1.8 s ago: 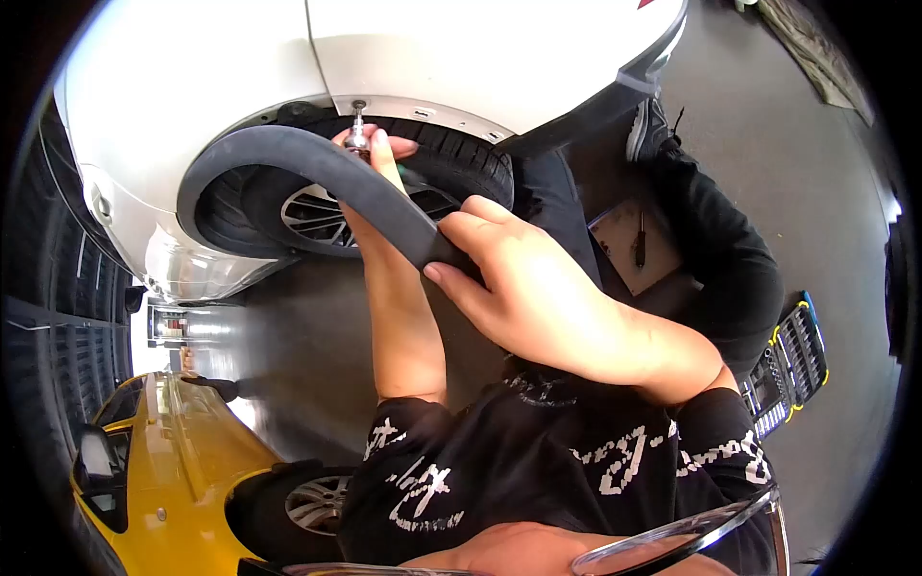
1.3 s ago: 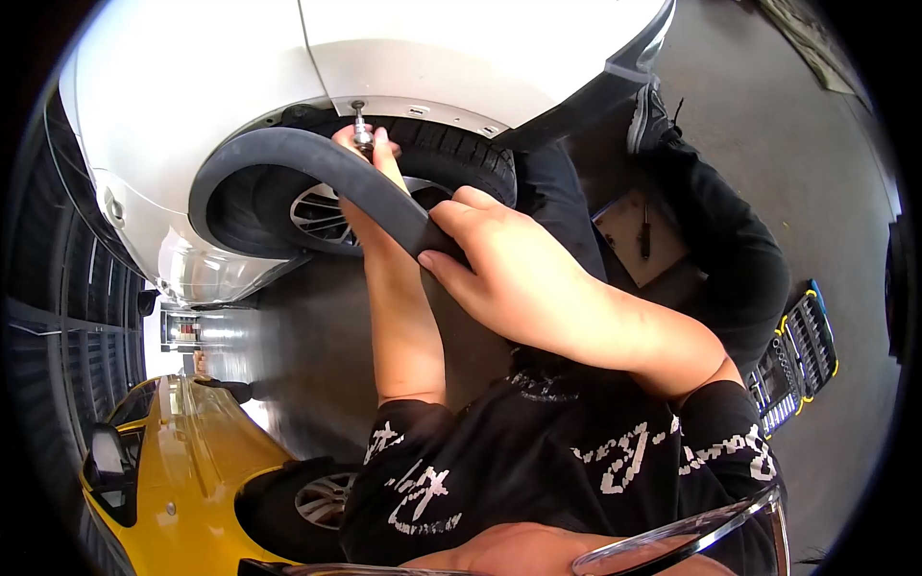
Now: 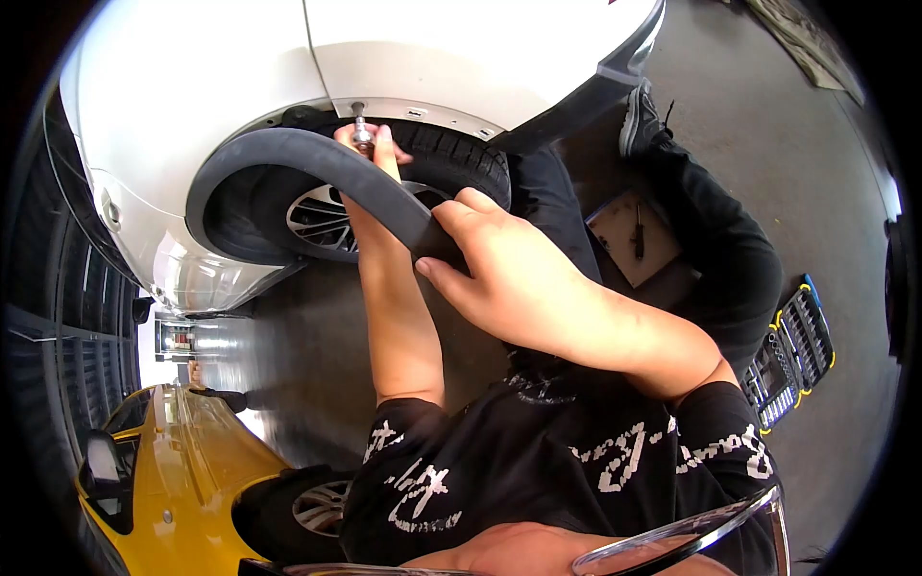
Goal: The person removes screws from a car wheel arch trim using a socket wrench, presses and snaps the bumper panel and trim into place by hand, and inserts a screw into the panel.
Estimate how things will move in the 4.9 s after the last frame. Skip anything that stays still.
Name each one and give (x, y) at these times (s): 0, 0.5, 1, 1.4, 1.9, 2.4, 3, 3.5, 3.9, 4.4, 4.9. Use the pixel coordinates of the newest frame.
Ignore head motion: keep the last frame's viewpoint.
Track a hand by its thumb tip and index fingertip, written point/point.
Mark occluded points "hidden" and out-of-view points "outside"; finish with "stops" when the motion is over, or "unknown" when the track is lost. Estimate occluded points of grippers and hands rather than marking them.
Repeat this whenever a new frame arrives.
ratchet socket wrench with dark green handle: (364, 143) (372, 141) (365, 141) (364, 141) (365, 139) (381, 138) (416, 158) (374, 149) (360, 141) (400, 165) (408, 158)
left hand: (380, 130)/(378, 131) (379, 133)/(370, 136) (374, 131)/(366, 130) (383, 121)/(388, 122) (382, 122)/(386, 129) (384, 124)/(374, 124) (351, 119)/(385, 126) (371, 122)/(368, 120) stops
right hand: (438, 268)/(458, 241) (434, 273)/(460, 242) (429, 277)/(460, 244) (425, 281)/(457, 244) (425, 282)/(455, 241) (423, 280)/(457, 240) (427, 284)/(454, 236) (430, 283)/(459, 241) (424, 291)/(453, 245) (415, 304)/(450, 255) (416, 303)/(450, 255)

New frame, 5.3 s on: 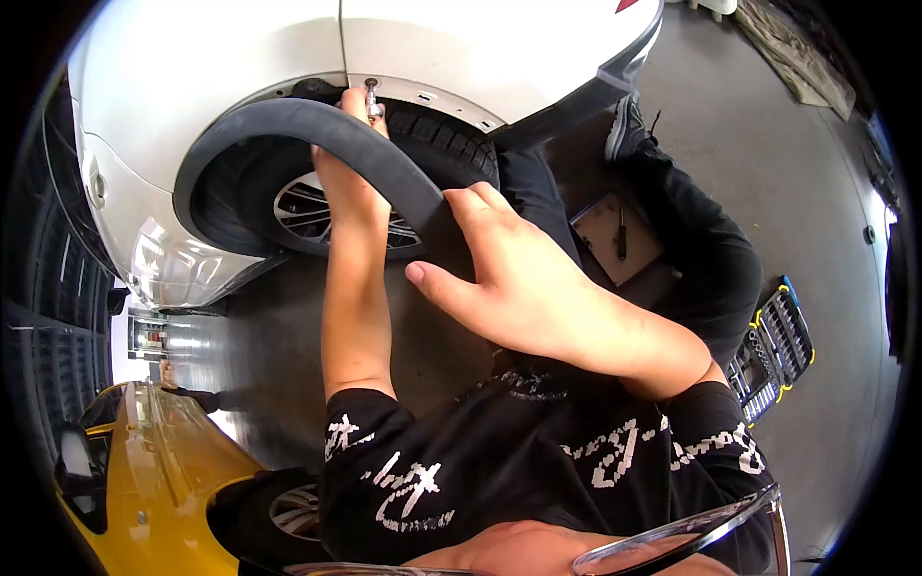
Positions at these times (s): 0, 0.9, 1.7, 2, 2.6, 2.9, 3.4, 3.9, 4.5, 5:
ratchet socket wrench with dark green handle: (376, 111) (374, 110) (371, 110) (367, 112) (377, 116) (456, 242) (535, 257) (648, 305) (696, 264) (738, 223)
dark gray wheel arch trim: (284, 117) (277, 123) (278, 125) (274, 126) (275, 122) (269, 112) (421, 107) stops
shallow blue cardboard box: (618, 238) (618, 238) (618, 238) (618, 238) (618, 238) (618, 238) (618, 238) (618, 238) (610, 219) (692, 168)
left hand: (384, 104)/(371, 104) (374, 109)/(364, 102) (391, 99)/(391, 107) (389, 102)/(382, 108) (385, 123)/(378, 119) (436, 191)/(445, 190) (513, 242)/(515, 218) (608, 253)/(599, 245) (531, 220)/(539, 215) (540, 215)/(548, 216)
right hand: (431, 270)/(462, 224) (425, 279)/(455, 222) (427, 283)/(456, 222) (424, 282)/(453, 221) (427, 276)/(455, 209) (446, 214)/(465, 160) (524, 250)/(527, 235) (649, 267)/(640, 274) (631, 247)/(628, 261) (729, 201)/(728, 219)

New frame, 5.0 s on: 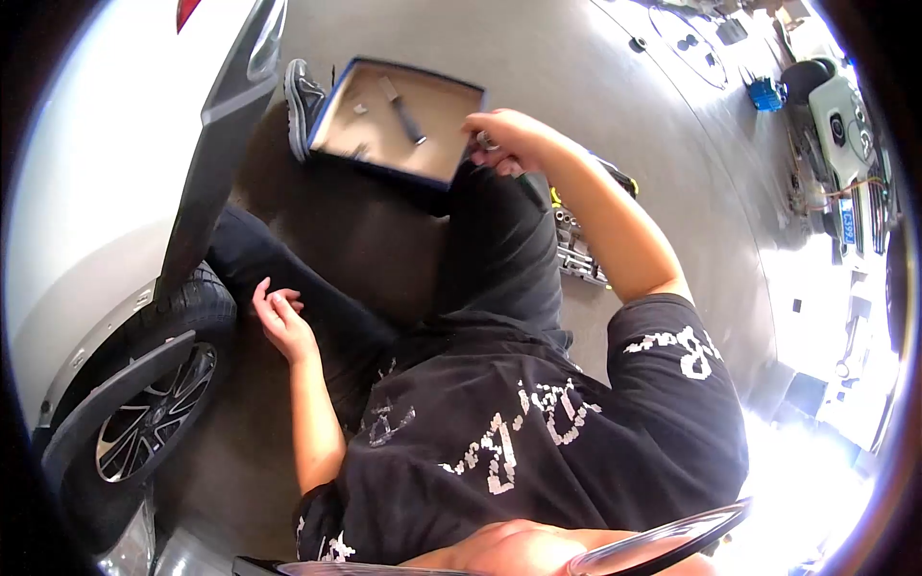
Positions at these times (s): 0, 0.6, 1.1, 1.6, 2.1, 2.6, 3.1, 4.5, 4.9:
ratchet socket wrench with dark green handle: (487, 144) (533, 141) (552, 133) (458, 225) (213, 484) (167, 500) (343, 433) (84, 412) (86, 403)
shallow blue cardboard box: (398, 122) (518, 91) stops
left hand: (272, 294)/(280, 284) (309, 287)/(308, 282) (311, 324)/(303, 332) (294, 435)/(291, 431) (323, 476)/(306, 479) (324, 462)/(304, 467) (197, 464)/(195, 456) (122, 513)/(78, 435) (143, 557)/(97, 467)
right hand: (464, 127)/(473, 147) (530, 120)/(527, 129) (537, 101)/(538, 113) (399, 196)/(389, 186) (230, 498)/(230, 483) (180, 513)/(176, 494) (277, 408)/(305, 401) (96, 421)/(64, 400) (86, 408)/(63, 391)

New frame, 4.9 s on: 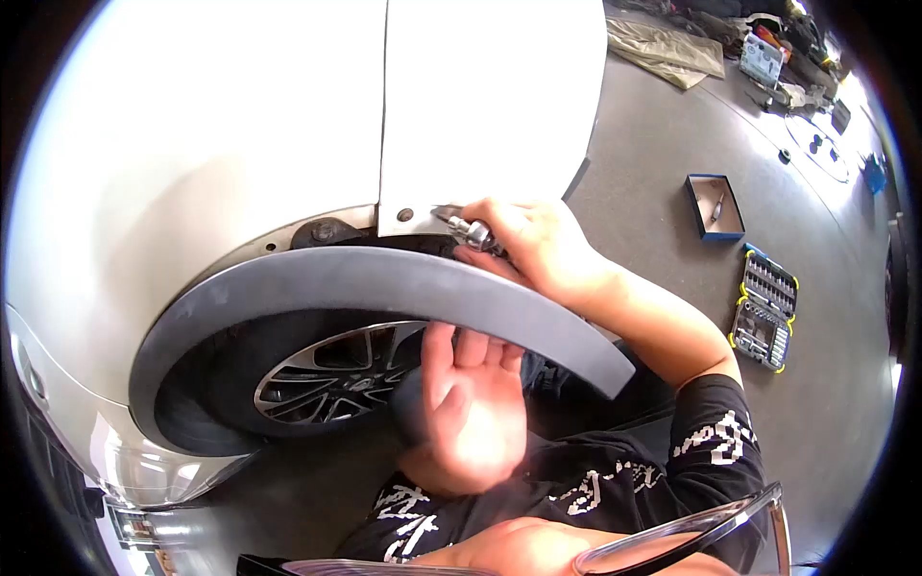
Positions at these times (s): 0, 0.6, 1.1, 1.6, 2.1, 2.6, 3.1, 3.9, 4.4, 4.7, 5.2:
ratchet socket wrench with dark green handle: (487, 242) (438, 241) (425, 231) (487, 212) (483, 213) (468, 225) (453, 238) (449, 235) (457, 244) (480, 275) (484, 269)
dark gray wheel arch trim: (339, 278) (332, 278) (298, 297) (293, 312) (288, 321) (248, 319) (261, 260) (249, 281) (239, 270) (232, 261) (232, 257)
left hand: (448, 396)/(453, 293) (464, 443)/(461, 303) (456, 499)/(471, 321) (451, 518)/(472, 327) (448, 514)/(472, 326) (495, 458)/(478, 303) (512, 450)/(457, 308) (463, 395)/(373, 308) (450, 398)/(376, 312) (459, 399)/(392, 312) (452, 393)/(403, 307)
right hand: (468, 252)/(469, 216) (455, 267)/(445, 231) (462, 257)/(460, 230) (450, 255)/(449, 226) (433, 233)/(444, 208) (441, 231)/(428, 208) (464, 277)/(477, 232) (468, 289)/(487, 238) (470, 295)/(493, 245) (473, 297)/(497, 246) (475, 294)/(505, 238)

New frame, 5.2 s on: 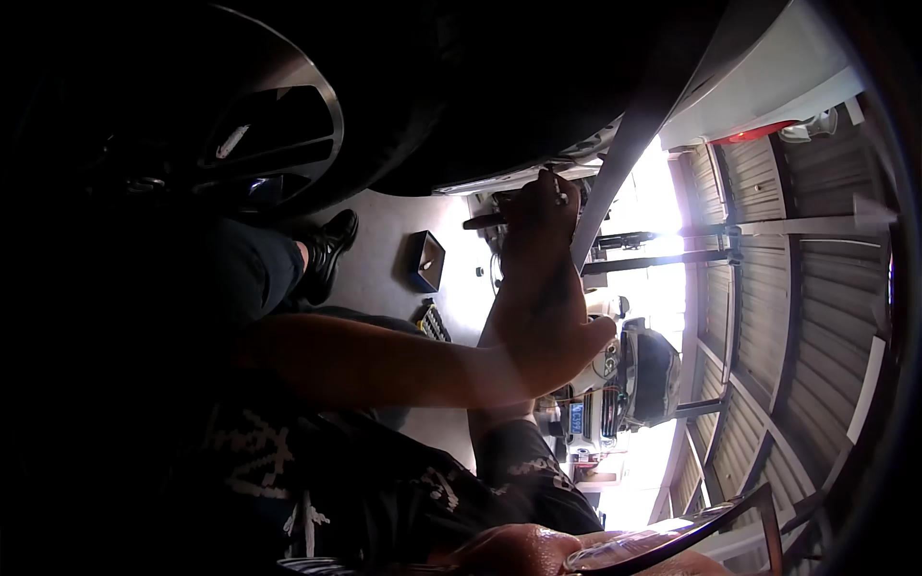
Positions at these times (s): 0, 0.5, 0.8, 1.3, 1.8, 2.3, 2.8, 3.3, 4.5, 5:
ratchet socket wrench with dark green handle: (516, 216) (551, 201) (515, 215) (560, 199) (474, 224) (463, 295) (470, 297) (461, 280) hidden (368, 293)
dark gray wheel arch trim: (666, 79) (674, 73) (672, 75) (660, 85) (652, 88) (511, 23) (590, 135) (564, 97) (535, 162) (515, 134)
left hand: (605, 301)/(599, 232) (606, 299)/(599, 237) (607, 299)/(598, 241) (603, 290)/(593, 241) (586, 279)/(573, 241) (507, 183)/(512, 154) (567, 194)/(548, 142) (519, 201)/(517, 177) (450, 216)/(444, 188) (448, 207)/(437, 163)
right hand: (535, 234)/(551, 220) (539, 231)/(552, 217) (537, 234)/(548, 219) (532, 229)/(534, 216) (535, 230)/(506, 214) (507, 299)/(470, 284) (498, 299)/(484, 293) (469, 279)/(464, 253) (407, 238)/(405, 235) (448, 210)/(438, 218)

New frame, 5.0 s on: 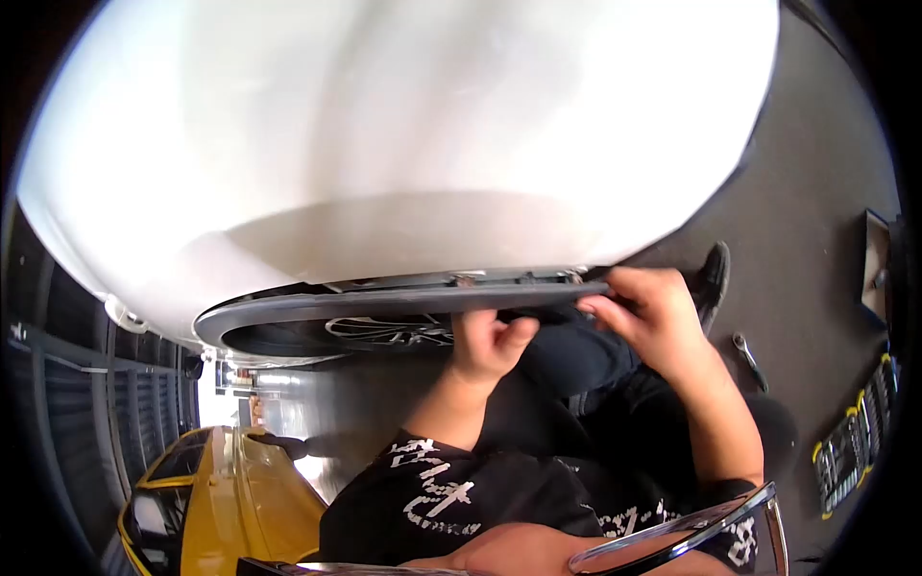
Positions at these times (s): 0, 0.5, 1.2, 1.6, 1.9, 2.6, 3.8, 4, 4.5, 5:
dark gray wheel arch trim: (367, 302) (374, 306) (420, 309) (446, 304) (453, 294) (423, 288) (290, 286) (260, 294) (188, 357) (199, 358)
left hand: (540, 319)/(512, 269) (464, 326)/(390, 262) (453, 324)/(422, 258) (434, 331)/(410, 258) (460, 320)/(443, 256) (503, 293)/(446, 221) (334, 292)/(299, 239) (304, 292)/(301, 259) (285, 409)/(268, 404) (197, 453)/(220, 430)
right hand: (582, 308)/(615, 309) (582, 304)/(595, 291) (582, 307)/(603, 283) (586, 300)/(611, 297) (592, 290)/(617, 296) (531, 379)/(549, 361) (396, 514)/(420, 493) (378, 408)/(399, 389) (368, 405)/(392, 397) (364, 399)/(392, 391)

